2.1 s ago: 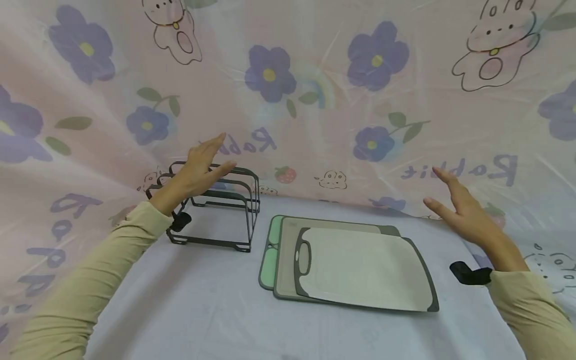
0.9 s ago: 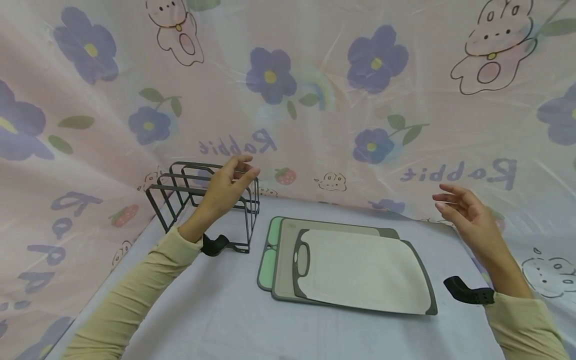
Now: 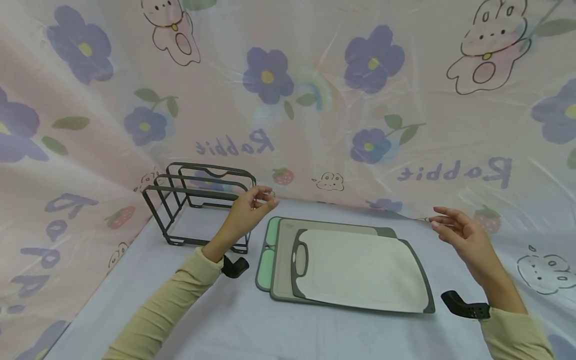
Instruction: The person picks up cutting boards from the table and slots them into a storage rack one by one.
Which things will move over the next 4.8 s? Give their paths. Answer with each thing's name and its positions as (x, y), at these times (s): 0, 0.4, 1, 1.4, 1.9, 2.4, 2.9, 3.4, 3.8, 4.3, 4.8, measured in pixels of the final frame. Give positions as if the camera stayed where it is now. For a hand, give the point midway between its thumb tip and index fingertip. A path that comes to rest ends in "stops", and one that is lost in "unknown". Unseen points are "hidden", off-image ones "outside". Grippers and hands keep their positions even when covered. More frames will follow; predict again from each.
left hand: (278, 197) (277, 209) (284, 229) (287, 234) (288, 242) (292, 247) (295, 253) (297, 255) stops
right hand: (438, 220) (433, 231) (430, 242) (433, 247) (431, 254) (431, 261) (430, 265) (426, 269) (425, 273) stops

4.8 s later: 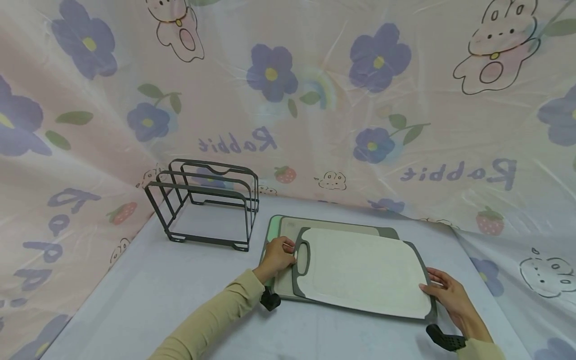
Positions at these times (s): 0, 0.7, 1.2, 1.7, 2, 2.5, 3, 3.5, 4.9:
white cutting board with dark gray corners: (363, 271) (363, 269) (365, 268) (360, 260) (360, 255) (362, 248) (365, 239) (370, 228) (367, 184)
left hand: (297, 256) (299, 256) (300, 256) (294, 241) (293, 232) (291, 224) (292, 215) (293, 202) (283, 155)
right hand: (427, 278) (429, 276) (433, 272) (433, 264) (434, 260) (436, 257) (442, 251) (451, 242) (451, 205)

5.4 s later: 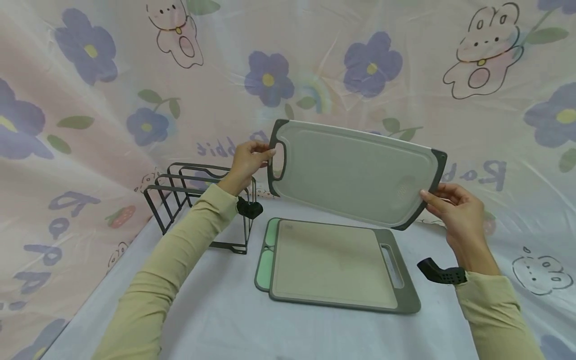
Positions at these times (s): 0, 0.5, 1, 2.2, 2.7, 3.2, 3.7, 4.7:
white cutting board with dark gray corners: (354, 173) (340, 161) (323, 152) (278, 140) (256, 139) (239, 140) (225, 145) (210, 156)
left hand: (275, 148) (265, 138) (252, 131) (211, 121) (189, 119) (171, 123) (159, 130) (144, 145)
right hand: (433, 191) (414, 177) (394, 166) (346, 152) (326, 148) (307, 148) (293, 151) (279, 162)

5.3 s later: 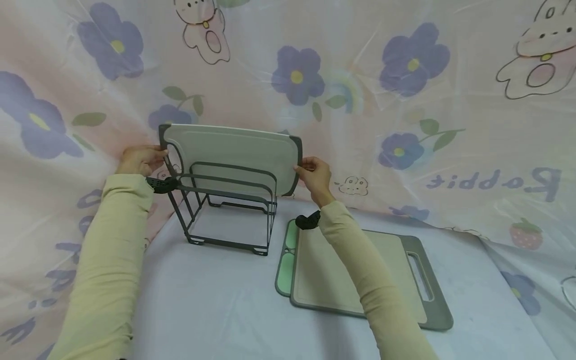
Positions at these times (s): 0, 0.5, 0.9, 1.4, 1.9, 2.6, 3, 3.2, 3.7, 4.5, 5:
white cutting board with dark gray corners: (232, 161) (230, 165) (227, 169) (224, 172) (224, 178) (225, 182) stops
left hand: (167, 149) (164, 157) (160, 165) (157, 168) (158, 172) (160, 178) (161, 177) (161, 177) (162, 175) (163, 162) (176, 156)
right hand: (299, 165) (298, 165) (293, 167) (289, 168) (289, 171) (289, 176) (290, 177) (290, 178) (292, 175) (312, 162) (323, 162)

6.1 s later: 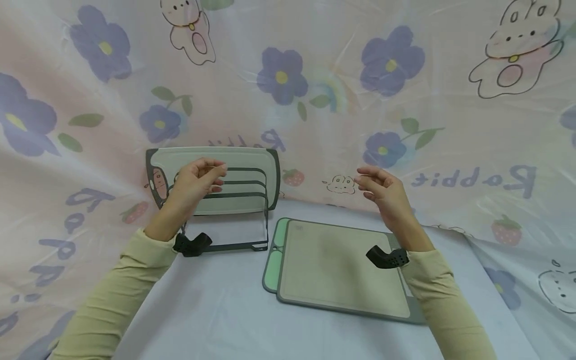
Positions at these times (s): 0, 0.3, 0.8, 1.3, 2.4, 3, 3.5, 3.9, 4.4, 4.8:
left hand: (226, 166) (248, 173) (274, 189) (290, 210) (294, 237) (292, 247) (291, 253) stops
right hand: (360, 175) (376, 185) (402, 203) (418, 224) (425, 254) (427, 268) (424, 273) stops

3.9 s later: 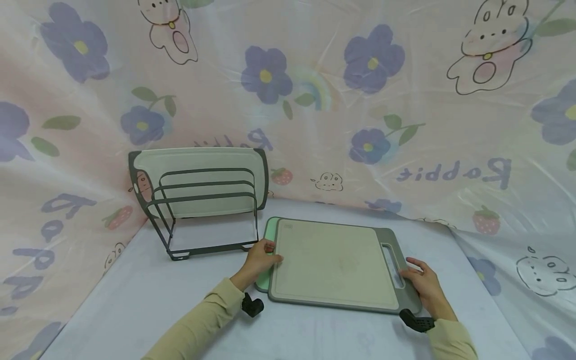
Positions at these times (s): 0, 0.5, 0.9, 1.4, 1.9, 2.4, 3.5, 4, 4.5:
beige cutting board with gray handle: (342, 264) (343, 264) (342, 263) (343, 262) (344, 262) (344, 261) (345, 259) (347, 258) (349, 254)
left hand: (281, 254) (280, 255) (279, 255) (278, 253) (279, 252) (278, 251) (278, 243) (278, 239) (279, 233)
right hand: (407, 267) (408, 268) (407, 268) (409, 267) (410, 268) (411, 265) (418, 262) (423, 259) (427, 255)

